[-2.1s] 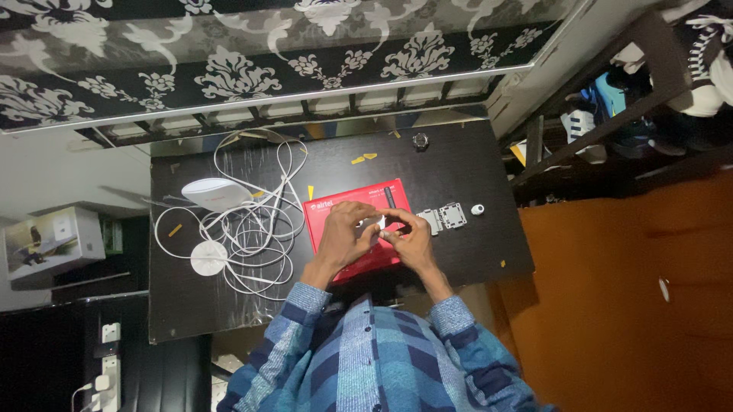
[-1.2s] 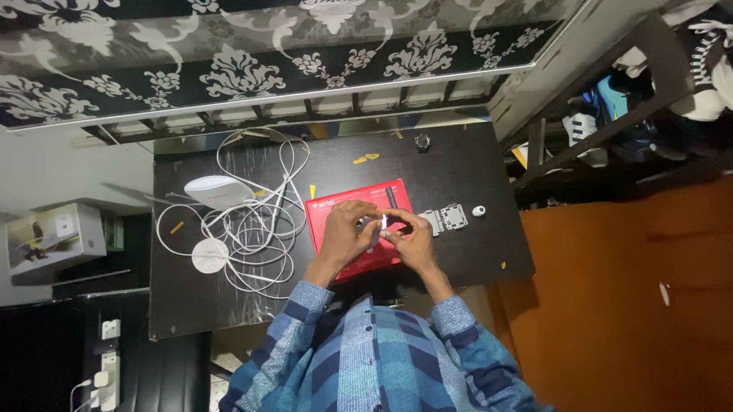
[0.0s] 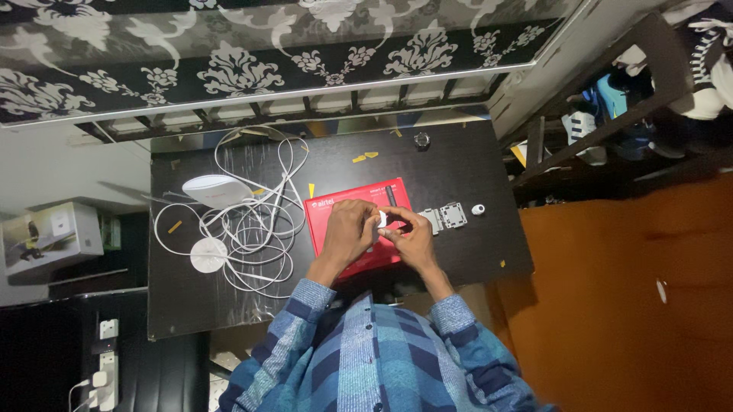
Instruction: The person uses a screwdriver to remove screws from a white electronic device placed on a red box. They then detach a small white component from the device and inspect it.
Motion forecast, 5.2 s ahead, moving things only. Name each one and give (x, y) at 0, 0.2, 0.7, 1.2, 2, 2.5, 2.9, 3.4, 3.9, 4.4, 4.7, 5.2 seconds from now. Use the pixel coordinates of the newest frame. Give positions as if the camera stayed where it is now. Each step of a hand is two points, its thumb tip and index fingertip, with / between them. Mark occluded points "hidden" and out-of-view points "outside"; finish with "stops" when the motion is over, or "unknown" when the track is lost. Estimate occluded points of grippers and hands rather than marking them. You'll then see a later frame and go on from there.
left hand: (376, 218)/(373, 213) (375, 218)/(374, 211) (379, 232)/(375, 197) (379, 232)/(376, 207) (379, 229)/(376, 208) (376, 229)/(377, 216) (381, 228)/(372, 202) (379, 228)/(375, 198) (379, 225)/(377, 210) stops
right hand: (379, 231)/(381, 211) (381, 232)/(383, 210) (383, 219)/(384, 210) stops

